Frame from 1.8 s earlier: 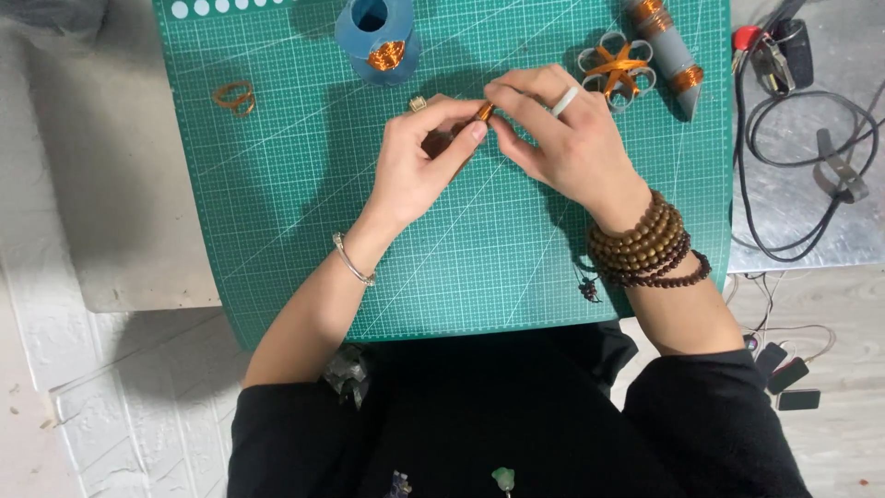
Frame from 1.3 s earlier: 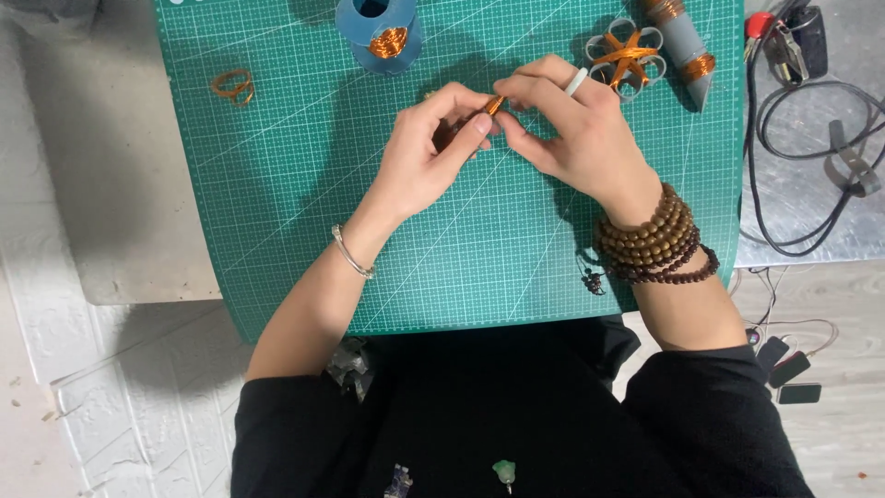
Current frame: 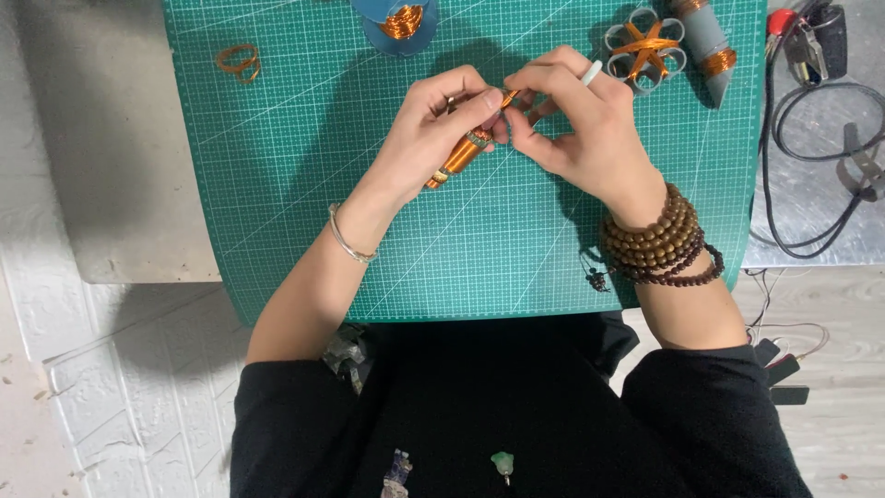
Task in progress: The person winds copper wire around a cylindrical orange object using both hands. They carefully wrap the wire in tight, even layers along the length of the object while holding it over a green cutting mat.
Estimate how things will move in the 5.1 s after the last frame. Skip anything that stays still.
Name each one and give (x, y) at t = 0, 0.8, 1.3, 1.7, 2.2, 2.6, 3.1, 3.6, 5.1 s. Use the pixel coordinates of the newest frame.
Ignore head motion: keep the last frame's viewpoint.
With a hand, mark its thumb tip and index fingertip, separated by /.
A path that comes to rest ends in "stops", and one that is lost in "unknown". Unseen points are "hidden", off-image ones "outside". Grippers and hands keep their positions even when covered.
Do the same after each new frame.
copper-wire-wound orange cylinder: (469, 142) (466, 140) (472, 125) (452, 114) (432, 97) (448, 105) (473, 120) (475, 109) (480, 134)
left hand: (504, 96)/(492, 122) (494, 96)/(499, 121) (491, 86)/(509, 74) (458, 67)/(473, 53) (427, 70)/(434, 46) (473, 90)/(479, 73) (500, 111)/(503, 92) (500, 101)/(506, 83) (491, 96)/(510, 86)
right hand: (503, 111)/(509, 85) (506, 108)/(516, 63) (513, 89)/(512, 101) (540, 73)/(536, 85) (582, 40)/(586, 61) (536, 86)/outside (504, 113)/(499, 73) (514, 96)/(516, 90) (516, 103)/(510, 94)

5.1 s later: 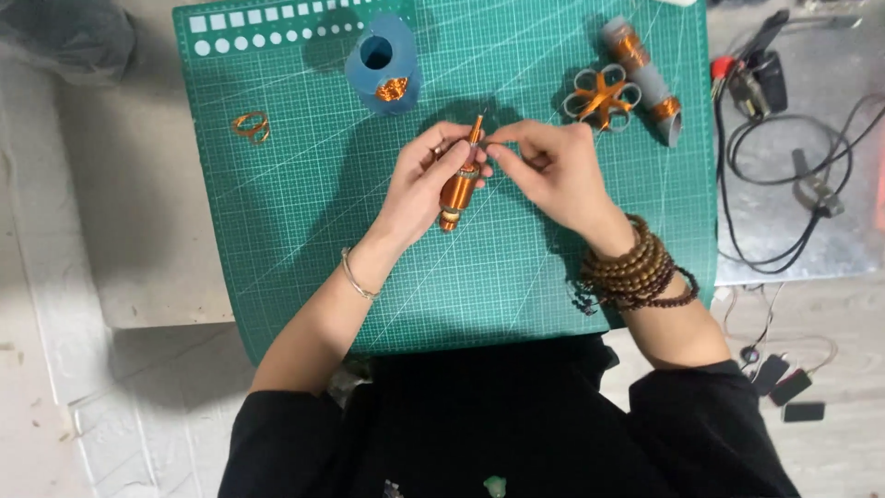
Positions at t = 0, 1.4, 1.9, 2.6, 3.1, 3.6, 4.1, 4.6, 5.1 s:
black smartphone: hidden outside outside hidden hidden (715, 218) (699, 205) stops
left hand: (470, 145)/(486, 135) (479, 135)/(491, 136) (477, 135)/(489, 133) (477, 135)/(488, 134) (476, 139)/(488, 137) (483, 138)/(495, 137) (488, 150)/(501, 148) (491, 153)/(506, 147) (490, 146)/(501, 155)
right hand: (492, 150)/(487, 143) outside outside unknown

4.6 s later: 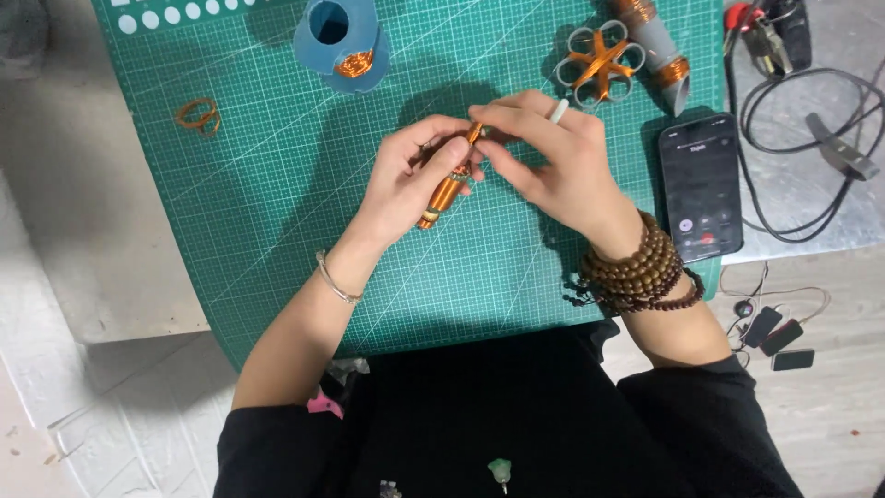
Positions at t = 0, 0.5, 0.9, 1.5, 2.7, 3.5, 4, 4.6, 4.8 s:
left hand: (466, 144)/(484, 135) (463, 138)/(478, 145) (465, 139)/(475, 154) (467, 141)/(478, 151) (459, 135)/(469, 146) (466, 136)/(473, 138) (461, 139)/(471, 142) (463, 143)/(462, 146) (464, 143)/(460, 147)
right hand: (479, 141)/(469, 114) (479, 146)/(477, 115) (477, 151)/(477, 117) (477, 152)/(479, 122) (479, 145)/(483, 141) (482, 147)/(484, 127) stops

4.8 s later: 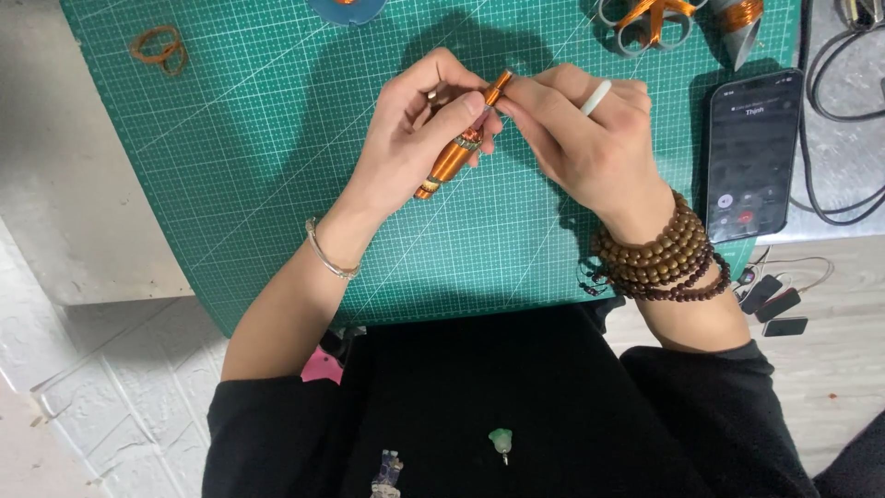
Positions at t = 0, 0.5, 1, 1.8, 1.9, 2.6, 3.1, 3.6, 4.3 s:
left hand: (484, 101)/(478, 106) (483, 102)/(478, 111) (485, 103)/(479, 108) (483, 98)/(471, 116) (482, 98)/(469, 117) (480, 96)/(465, 119) (472, 92)/(490, 90) (473, 91)/(498, 78) (470, 92)/(497, 69)
right hand: (505, 103)/(510, 88) (499, 104)/(510, 92) (501, 98)/(513, 92) (496, 106)/(506, 100) (495, 105)/(507, 100) (497, 107)/(500, 107) (502, 106)/(495, 103) (507, 95)/(498, 94) (510, 96)/(496, 96)

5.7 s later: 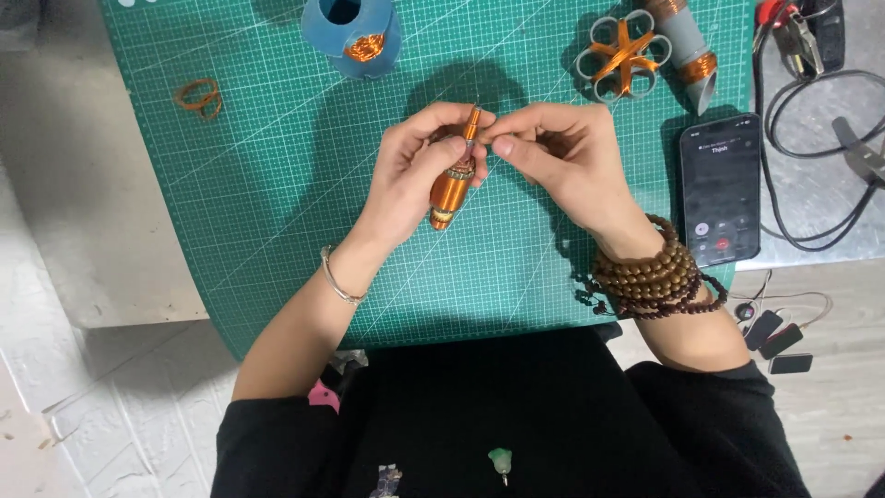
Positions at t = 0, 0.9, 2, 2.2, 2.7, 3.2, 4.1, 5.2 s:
copper-wire-wound orange cylinder: (456, 172) (466, 164) (464, 155) stops
left hand: (463, 142)/(491, 122) (476, 139)/(490, 114) (488, 150)/(496, 131) (489, 151)/(497, 133) (487, 156)/(494, 136) (489, 157)/(495, 139) (488, 152)/(493, 139) (486, 163)/(492, 146)
right hand: (487, 142)/(477, 135) (498, 137)/(492, 130) (496, 141)/(504, 114) (498, 144)/(509, 122) (497, 146)/(510, 125) stops

